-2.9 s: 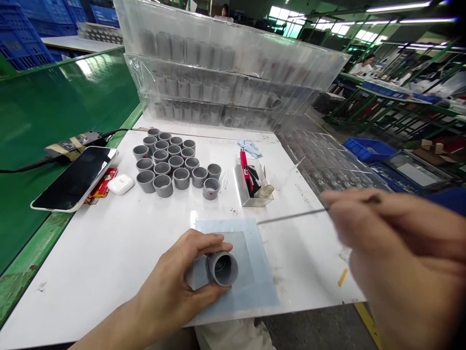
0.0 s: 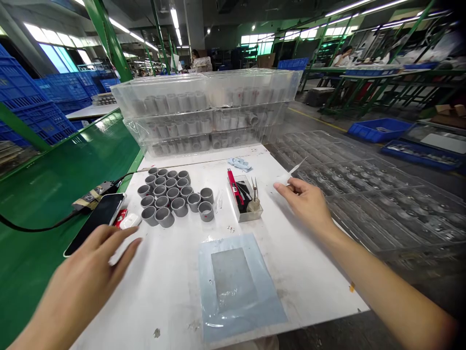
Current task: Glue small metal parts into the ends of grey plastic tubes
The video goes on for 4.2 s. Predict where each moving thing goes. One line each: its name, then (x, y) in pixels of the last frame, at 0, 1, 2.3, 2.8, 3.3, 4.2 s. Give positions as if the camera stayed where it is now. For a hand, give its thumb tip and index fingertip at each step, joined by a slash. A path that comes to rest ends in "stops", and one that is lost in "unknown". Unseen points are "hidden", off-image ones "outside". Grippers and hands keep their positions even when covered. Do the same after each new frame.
white glue bottle: (282, 181) (253, 205) (286, 190) (281, 196) stops
grey plastic tube: (165, 217) (183, 255) (173, 229) stops
grey tube with metal end fitting: hidden hidden hidden hidden outside (192, 296)
right hand: (276, 184)/(291, 197) (225, 215)/(226, 219) (281, 192)/(281, 189) (234, 266)/(224, 264) (213, 276)/(219, 285) (266, 209)/(270, 206)

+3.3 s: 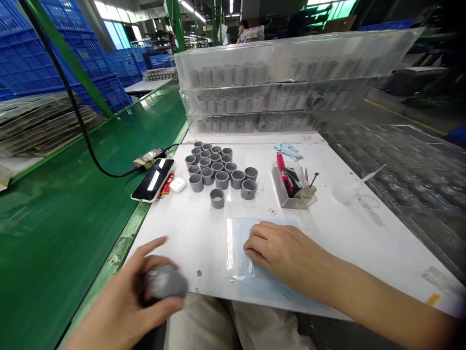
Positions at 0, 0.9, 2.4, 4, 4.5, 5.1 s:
white glue bottle: (345, 189) (345, 189) (291, 218) (421, 184) (346, 177) (334, 180)
grey tube with metal end fitting: (166, 284) (233, 257) stops
left hand: (175, 289)/(163, 240) (241, 264)/(234, 238) (239, 263)/(238, 237) (236, 264)/(238, 239) (237, 257)/(234, 239) (237, 263)/(237, 239)
right hand: (251, 247)/(256, 257) (326, 198)/(330, 197) (286, 216)/(257, 229) (419, 173)/(366, 158) (338, 176)/(344, 169) (279, 237)/(273, 234)

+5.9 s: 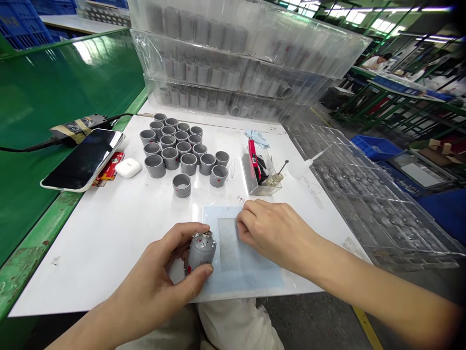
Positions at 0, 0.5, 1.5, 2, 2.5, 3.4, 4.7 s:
thin metal rod tool: (281, 170) (281, 170) (281, 170) (281, 170) (281, 170) hidden (322, 229)
grey tube with metal end fitting: (202, 252) (203, 253) (203, 256) (203, 254) (191, 249) (193, 260) (192, 262)
tiny metal stud: (237, 222) (216, 245) (215, 242) (217, 244) hidden hidden hidden
left hand: (204, 260)/(207, 232) (212, 269)/(208, 233) (216, 276)/(213, 235) (214, 272)/(209, 227) (194, 251)/(196, 225) (194, 265)/(205, 246) (198, 264)/(207, 256)
right hand: (247, 218)/(249, 227) (224, 249)/(223, 251) (220, 245)/(219, 247) (231, 251)/(220, 246) (293, 172)/(296, 158) unknown

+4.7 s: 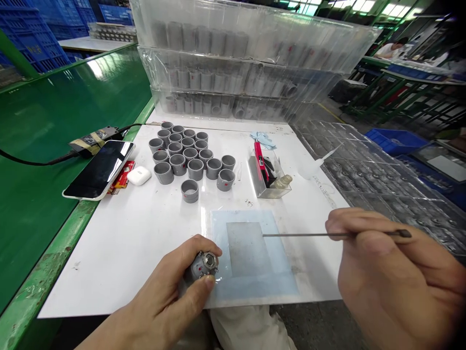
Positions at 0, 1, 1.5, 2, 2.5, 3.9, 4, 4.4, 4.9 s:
thin metal rod tool: (336, 234) (302, 175) stops
white glue bottle: (308, 168) (308, 168) (335, 157) (371, 144) (282, 176) (276, 212) (272, 213) (269, 213) (269, 207)
grey plastic tube: (190, 191) (190, 191) (190, 191) (190, 191) (192, 189) (200, 239) stops
grey tube with metal end fitting: (203, 267) (185, 244) hidden hidden hidden hidden hidden hidden hidden
left hand: (209, 270)/(217, 262) (193, 255)/(180, 212) unknown
right hand: (360, 232)/(354, 231) (335, 165)/(337, 163) (328, 156)/(325, 156) (356, 153)/(384, 107) (270, 183)/(271, 153) (275, 207)/(250, 224) (267, 210)/(247, 226) (263, 210)/(244, 225) (266, 200)/(279, 233)

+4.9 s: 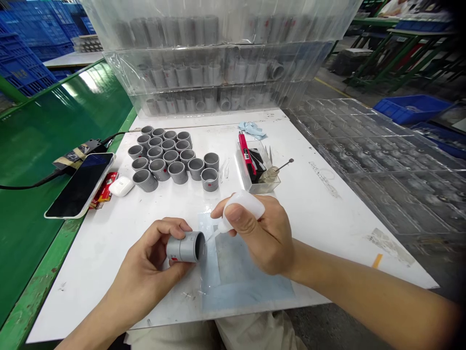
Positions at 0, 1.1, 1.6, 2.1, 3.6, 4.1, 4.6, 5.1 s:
white glue bottle: (242, 209) (249, 204) (249, 206) (246, 204) (248, 205) (248, 203) (249, 202) (257, 198)
grey plastic tube: (186, 247) (186, 244) (186, 244) (186, 245) (187, 238) (187, 240) (187, 242) (186, 238)
left hand: (192, 255)/(181, 239) (193, 249)/(186, 230) (191, 249)/(187, 228) (191, 249)/(190, 231) (192, 244)/(187, 223) (190, 244)/(188, 224) (189, 245)/(189, 227) (185, 237)/(187, 223)
right hand: (227, 205)/(254, 237) (238, 200)/(257, 234) (235, 200)/(226, 228) (234, 199)/(224, 222) (235, 199)/(230, 228) (235, 197)/(262, 230) (237, 198)/(262, 229) (249, 194)/(226, 213)

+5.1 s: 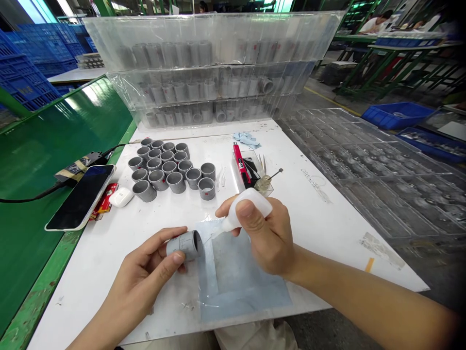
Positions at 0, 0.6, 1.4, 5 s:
white glue bottle: (248, 207) (240, 210) (238, 210) (300, 174)
left hand: (183, 246)/(184, 232) (189, 257)/(184, 231) (190, 257)/(187, 234) unknown
right hand: (238, 204)/(220, 222) (225, 207)/(223, 231) (223, 207)/(215, 224) (311, 204)/(308, 196)

